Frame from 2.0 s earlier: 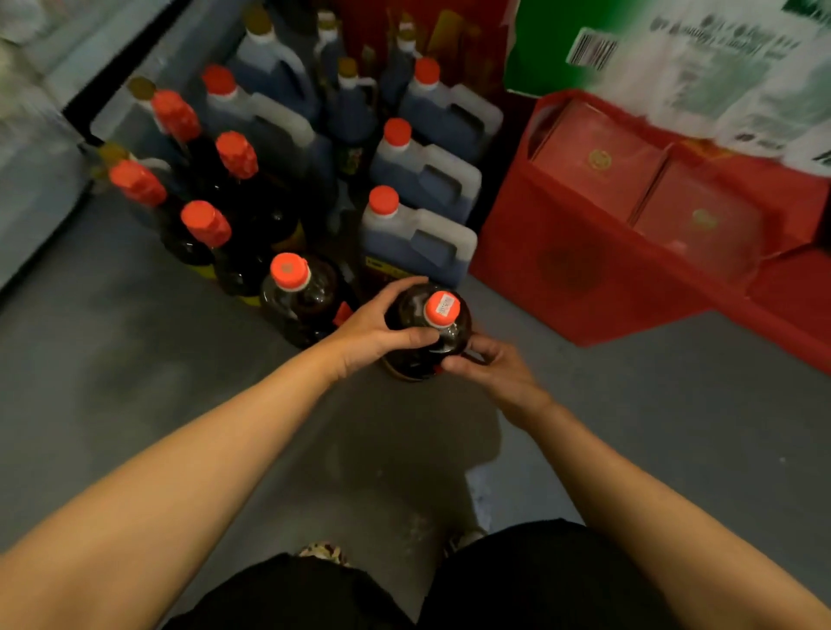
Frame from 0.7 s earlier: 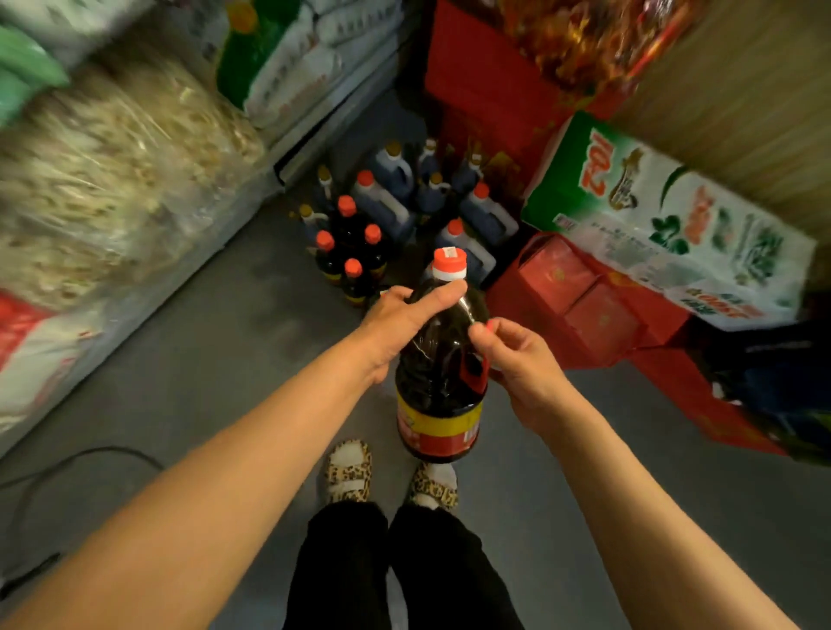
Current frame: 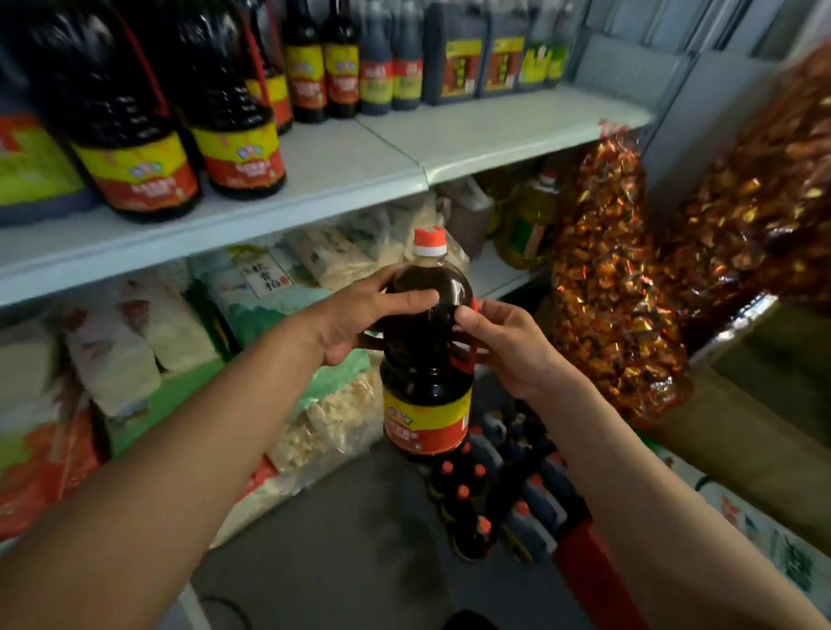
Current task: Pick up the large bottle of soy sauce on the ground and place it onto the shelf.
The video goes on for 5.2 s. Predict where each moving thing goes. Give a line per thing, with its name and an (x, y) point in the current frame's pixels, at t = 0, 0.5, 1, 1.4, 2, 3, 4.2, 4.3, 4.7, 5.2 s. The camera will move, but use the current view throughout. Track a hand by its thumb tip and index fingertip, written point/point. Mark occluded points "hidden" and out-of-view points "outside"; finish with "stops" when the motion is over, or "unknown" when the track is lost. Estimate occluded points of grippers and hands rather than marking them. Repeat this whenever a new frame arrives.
large red-capped soy sauce bottle: (428, 351) (363, 123) (328, 76) (326, 74) (305, 69) (277, 23) stops
left hand: (442, 307)/(436, 276) (371, 89)/(349, 32) (336, 48)/outside (331, 52)/outside (310, 44)/outside (350, 164)/(321, 110) (489, 488)/(474, 453) (481, 501)/(467, 470) (472, 538)/(465, 511) (474, 551)/(473, 512)
right hand: (448, 315)/(444, 321) (388, 73)/(377, 96) (337, 42)/(323, 62) (336, 125)/(327, 82) (319, 120)/(313, 76) (389, 189)/(413, 159) (540, 503)/(557, 484) (534, 518)/(550, 503) (494, 543)/(504, 534) (482, 549)/(486, 552)

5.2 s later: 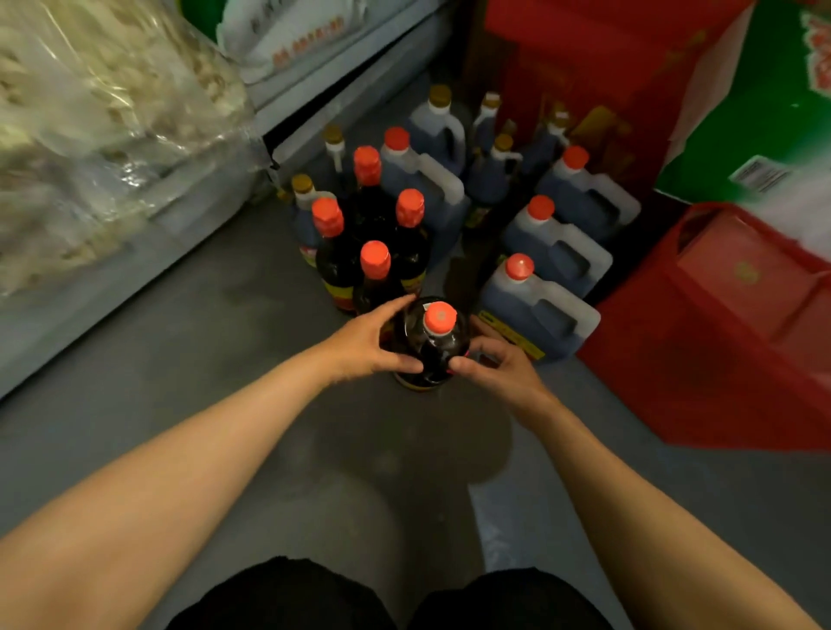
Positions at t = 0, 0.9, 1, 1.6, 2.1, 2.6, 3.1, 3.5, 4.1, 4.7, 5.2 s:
large red-capped soy sauce bottle: (430, 344) (450, 342) (463, 327) hidden hidden hidden hidden hidden hidden hidden hidden
left hand: (425, 374)/(415, 301) (443, 340)/(423, 305) (460, 320)/(425, 285) unknown
right hand: (443, 366)/(454, 369) (473, 326)/(489, 352) (490, 300)/(514, 342) unknown

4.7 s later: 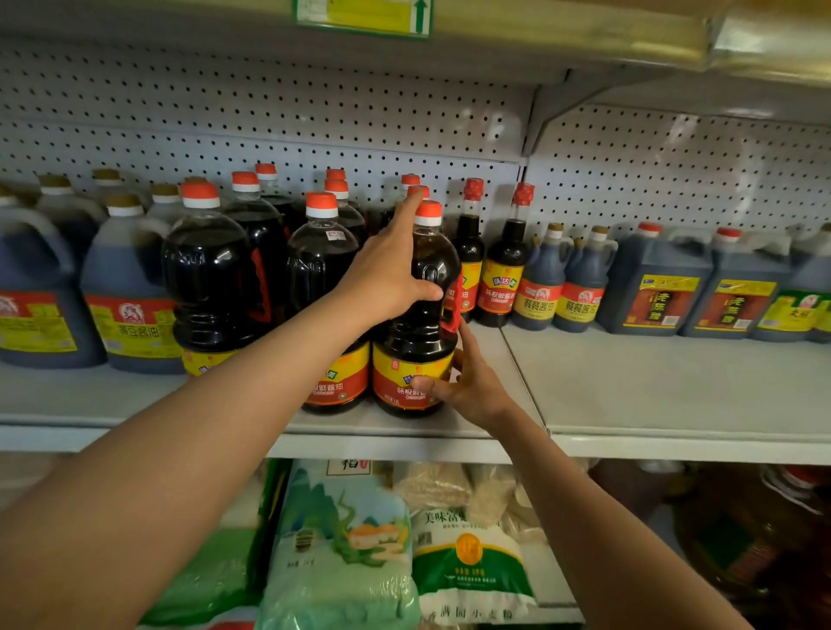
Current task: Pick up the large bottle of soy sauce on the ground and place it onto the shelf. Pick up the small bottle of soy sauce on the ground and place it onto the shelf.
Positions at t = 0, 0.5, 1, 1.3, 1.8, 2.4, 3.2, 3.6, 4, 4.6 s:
small slim soy sauce bottle: outside outside outside outside outside outside outside outside (519, 597) (528, 310)
small slim soy sauce bottle: outside outside outside outside outside outside outside outside outside (591, 324)
left hand: (442, 296)/(422, 189) (437, 409)/(404, 320) outside outside outside outside outside outside (557, 443)/(568, 483) (582, 175)/(563, 199)
right hand: (413, 384)/(446, 318) (476, 471)/(525, 430) outside outside outside outside outside outside (724, 461)/(670, 470) (610, 204)/(596, 222)

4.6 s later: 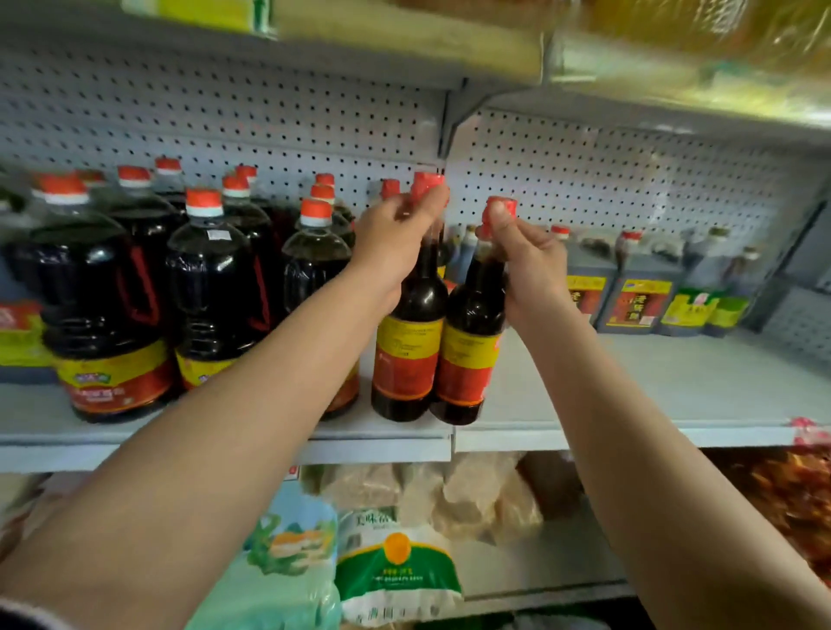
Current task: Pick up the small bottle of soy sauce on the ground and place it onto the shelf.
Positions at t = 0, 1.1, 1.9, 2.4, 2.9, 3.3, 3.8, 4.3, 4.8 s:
small slim soy sauce bottle: (412, 312) (400, 310) (402, 311) (405, 309) (402, 304) (402, 300) (403, 300) (403, 297) (399, 294)
small slim soy sauce bottle: (473, 325) (456, 312) (457, 312) (456, 309) (457, 306) (456, 306) stops
left hand: (451, 181)/(444, 204) (426, 292)/(405, 261) (420, 365)/(383, 319) (423, 370)/(398, 323) (431, 365)/(390, 326) (432, 366)/(384, 325) (430, 365)/(391, 328) (424, 363)/(387, 333) (418, 358)/(381, 334)
right hand: (487, 210)/(477, 227) (457, 324)/(461, 281) (454, 349)/(468, 303) (449, 360)/(462, 323) (449, 358)/(461, 327) (451, 358)/(460, 327) (451, 356)/(461, 326) (451, 357)/(459, 334) (445, 354)/(456, 330)

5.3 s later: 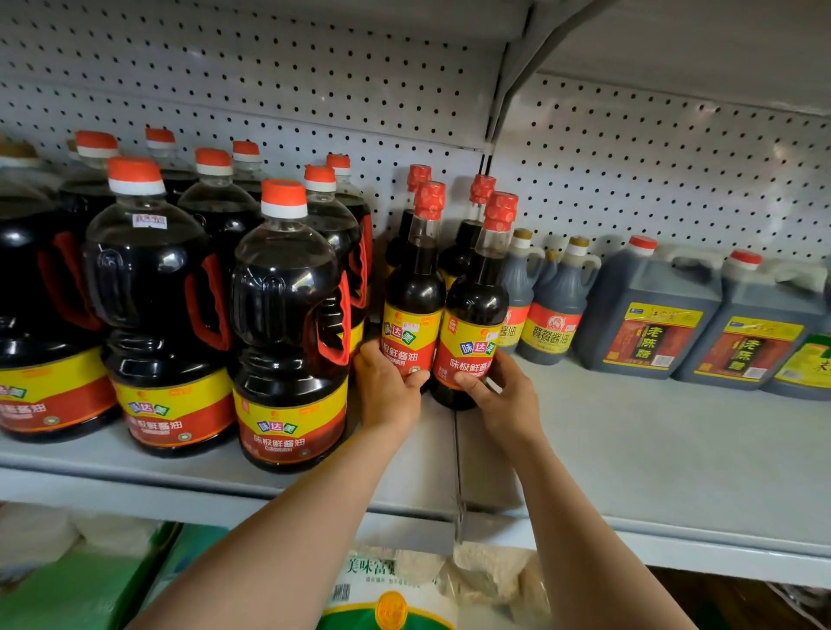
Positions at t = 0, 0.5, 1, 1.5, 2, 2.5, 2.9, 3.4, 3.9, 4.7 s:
small slim soy sauce bottle: (475, 309) (503, 265) stops
small slim soy sauce bottle: hidden hidden hidden outside outside outside outside outside outside (550, 493)
left hand: (424, 375)/(382, 344) (447, 380)/(384, 337) (533, 568)/(514, 497) outside outside outside outside outside outside (604, 224)/(646, 308)
right hand: (457, 374)/(477, 348) (472, 391)/(512, 360) (590, 561)/(623, 494) outside outside outside outside outside outside outside

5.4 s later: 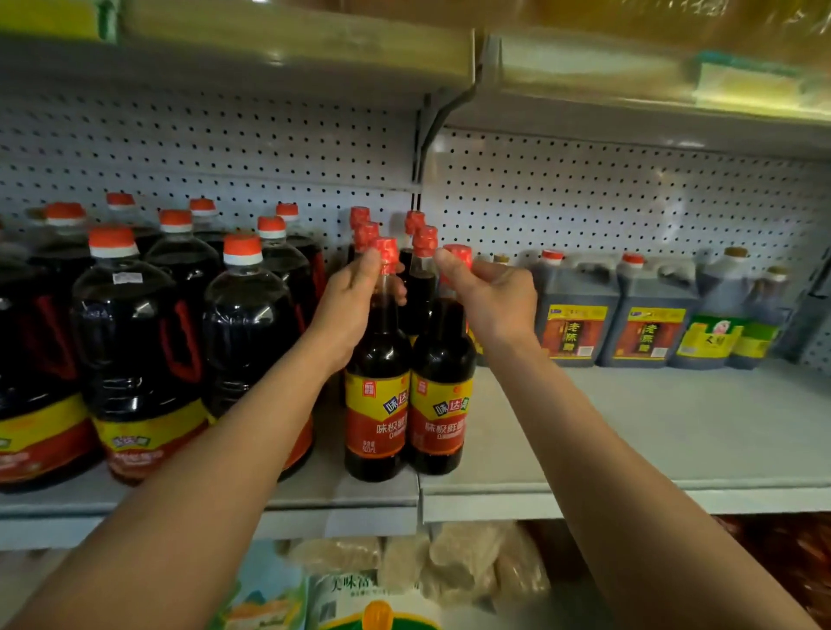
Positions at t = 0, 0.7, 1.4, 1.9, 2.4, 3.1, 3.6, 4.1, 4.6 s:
small slim soy sauce bottle: (378, 368) (373, 368) (363, 358) stops
small slim soy sauce bottle: (443, 368) (444, 366) (431, 360) (427, 357) stops
left hand: (378, 247)/(407, 278) (366, 384)/(348, 343) (374, 435)/(345, 389) (366, 434)/(339, 385) (355, 395)/(321, 346) (369, 348)/(330, 313) (375, 394)/(340, 359) (373, 410)/(342, 375) (369, 413)/(337, 376)
right hand: (438, 248)/(447, 282) (441, 419)/(460, 356) (413, 436)/(438, 396) (412, 434)/(433, 396) (462, 351)/(455, 327) (403, 362)/(425, 318) (399, 380)/(413, 348) (404, 375)/(407, 353) (400, 383)/(403, 365)

